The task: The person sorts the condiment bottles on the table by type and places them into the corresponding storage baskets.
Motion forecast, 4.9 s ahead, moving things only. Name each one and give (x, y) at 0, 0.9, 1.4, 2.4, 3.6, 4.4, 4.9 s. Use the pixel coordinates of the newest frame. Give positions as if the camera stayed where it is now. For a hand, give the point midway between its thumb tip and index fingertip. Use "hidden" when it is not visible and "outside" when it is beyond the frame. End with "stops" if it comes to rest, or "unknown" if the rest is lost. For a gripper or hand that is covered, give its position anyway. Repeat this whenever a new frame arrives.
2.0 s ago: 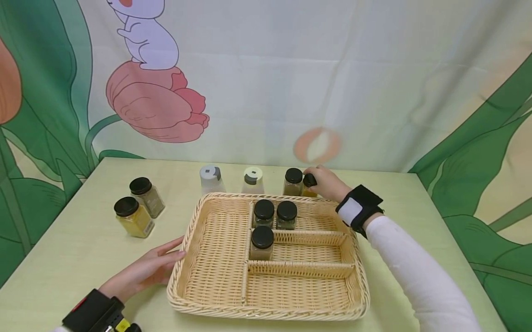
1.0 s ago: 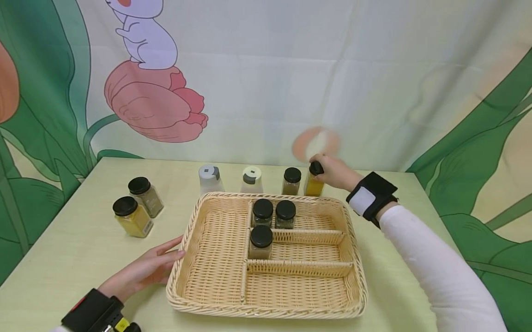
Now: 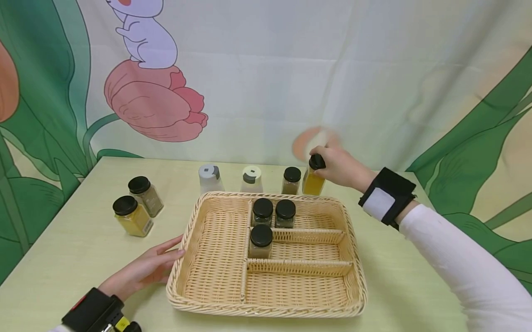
yellow spice jar with black lid: (314, 175) (312, 199) (308, 215) (289, 245) (258, 277) (256, 281) (256, 281)
right hand: (302, 164) (299, 185) (294, 200) (277, 227) (249, 258) (247, 261) (247, 262)

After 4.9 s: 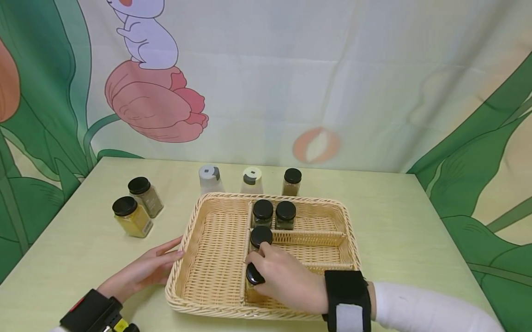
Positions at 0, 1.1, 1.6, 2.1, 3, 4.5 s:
right hand: (247, 264) (246, 263) (245, 255) (255, 227) (270, 191) (279, 174)

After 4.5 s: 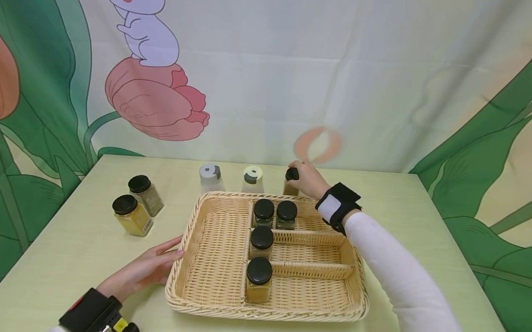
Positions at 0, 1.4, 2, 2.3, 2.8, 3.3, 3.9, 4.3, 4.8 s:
brown spice jar with black lid: (291, 182) (291, 181) (294, 175) (296, 170) (298, 168) (300, 171) (296, 186) (294, 195) (294, 211)
right hand: (280, 173) (279, 171) (281, 162) (284, 156) (285, 155) (286, 158) (283, 170) (280, 180) (281, 194)

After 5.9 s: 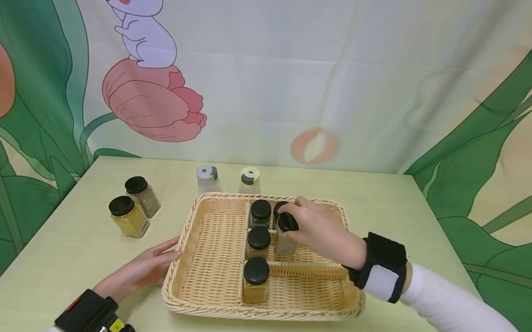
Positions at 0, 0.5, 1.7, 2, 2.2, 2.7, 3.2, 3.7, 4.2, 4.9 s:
brown spice jar with black lid: (287, 234) (283, 240) (280, 247) stops
right hand: (276, 216) (272, 225) (269, 233) (268, 235) (268, 236) (269, 234) (268, 225) (298, 211) (332, 216) (336, 232)

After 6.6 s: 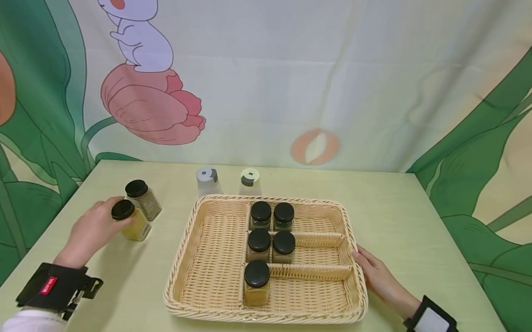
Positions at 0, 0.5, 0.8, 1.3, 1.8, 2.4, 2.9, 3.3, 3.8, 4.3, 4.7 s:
labelled yellow spice jar with black lid: (130, 220) (132, 220) (132, 220) (132, 217) (141, 209) (169, 206) (203, 202) (226, 206) (263, 218) (289, 234) (303, 254)
left hand: (139, 204) (140, 204) (141, 204) (142, 201) (151, 195) (177, 191) (209, 191) (231, 195) (264, 207) (288, 221) (301, 240)

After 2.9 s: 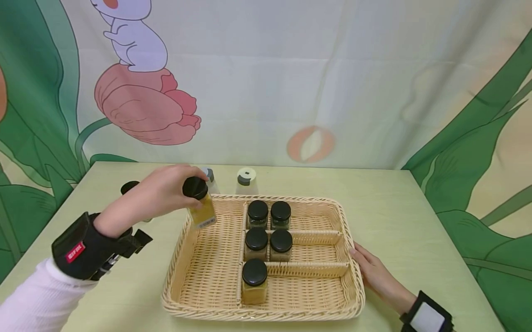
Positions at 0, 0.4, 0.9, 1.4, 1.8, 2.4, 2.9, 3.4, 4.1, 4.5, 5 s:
labelled yellow spice jar with black lid: (199, 202) (223, 205) (259, 217) (286, 232) (301, 252) (300, 266) (294, 276) (290, 281) (286, 284) stops
left hand: (206, 190) (228, 194) (261, 206) (285, 219) (298, 237) (297, 251) (292, 257) (289, 262) stops

